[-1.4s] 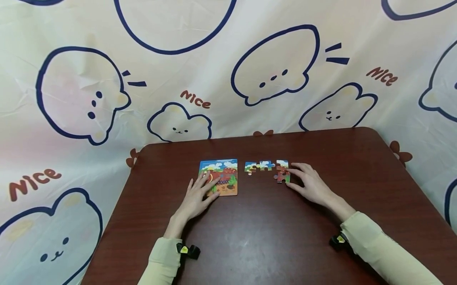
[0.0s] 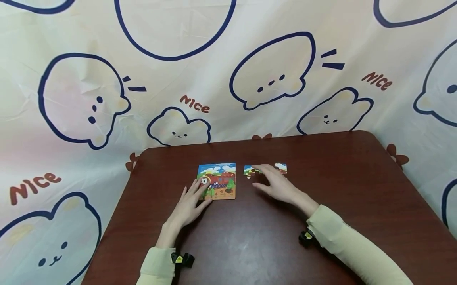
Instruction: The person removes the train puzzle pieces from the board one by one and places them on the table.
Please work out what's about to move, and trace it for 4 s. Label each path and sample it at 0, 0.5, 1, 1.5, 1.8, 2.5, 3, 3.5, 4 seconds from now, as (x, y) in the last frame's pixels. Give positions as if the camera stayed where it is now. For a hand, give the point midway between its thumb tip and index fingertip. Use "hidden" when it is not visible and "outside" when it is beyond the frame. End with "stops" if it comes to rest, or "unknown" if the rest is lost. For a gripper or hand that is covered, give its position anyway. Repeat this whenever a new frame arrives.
right hand: (248, 175) (220, 184) (211, 186) (212, 181) (212, 180) stops

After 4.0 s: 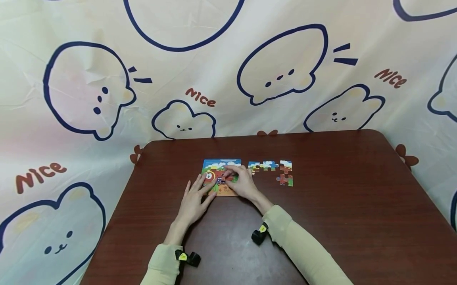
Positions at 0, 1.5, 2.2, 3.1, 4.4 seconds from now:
red puzzle piece with blue train wheels: (221, 179) (222, 178) (232, 166) (268, 179) (269, 180)
right hand: (219, 174) (217, 175) (230, 164) (267, 178) (267, 174)

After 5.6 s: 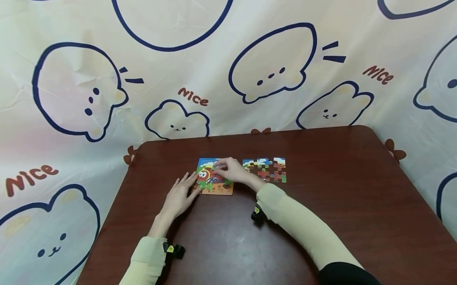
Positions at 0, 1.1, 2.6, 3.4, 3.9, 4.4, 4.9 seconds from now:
train face puzzle piece: (204, 174) (204, 173) (217, 165) (244, 175) (247, 177) stops
right hand: (208, 170) (203, 172) (214, 166) (240, 175) (245, 176) (246, 176) (228, 180)

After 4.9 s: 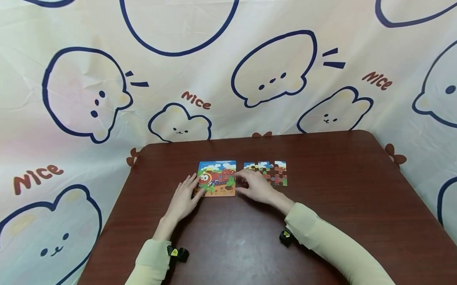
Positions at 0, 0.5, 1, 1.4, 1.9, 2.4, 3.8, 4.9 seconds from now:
corner puzzle piece with cactus and rock: (228, 189) (228, 189) (228, 189) (230, 185) (229, 186) (228, 185) (273, 186) (281, 195)
left hand: (198, 184) (209, 194) (209, 195) (212, 195) stops
right hand: (229, 183) (221, 190) (221, 186) (220, 185) (220, 185) (220, 185) (269, 186) (277, 194)

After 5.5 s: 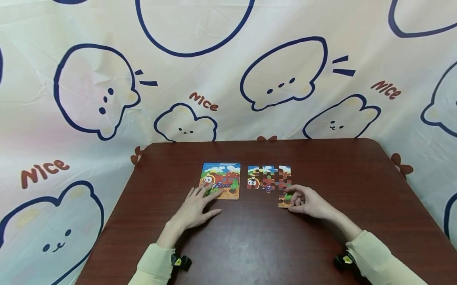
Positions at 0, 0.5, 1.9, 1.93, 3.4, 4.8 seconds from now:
left hand: (217, 200) (215, 199) (207, 197) stops
right hand: (281, 200) (284, 199) (223, 182) (223, 182) (216, 189) (212, 186)

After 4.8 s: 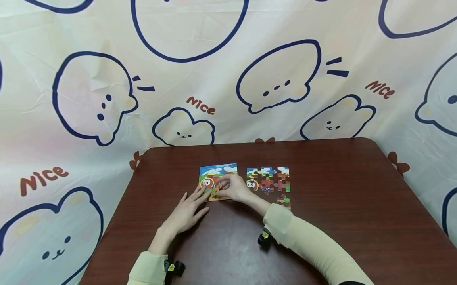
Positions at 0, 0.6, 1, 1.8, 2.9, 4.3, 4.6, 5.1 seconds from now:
sandy edge puzzle piece with green plant: (218, 192) (226, 188) (235, 187) (259, 195) (267, 203) hidden hidden hidden
right hand: (211, 189) (217, 186) (230, 186) (256, 193) (266, 200) (238, 189) (224, 187) (212, 186)

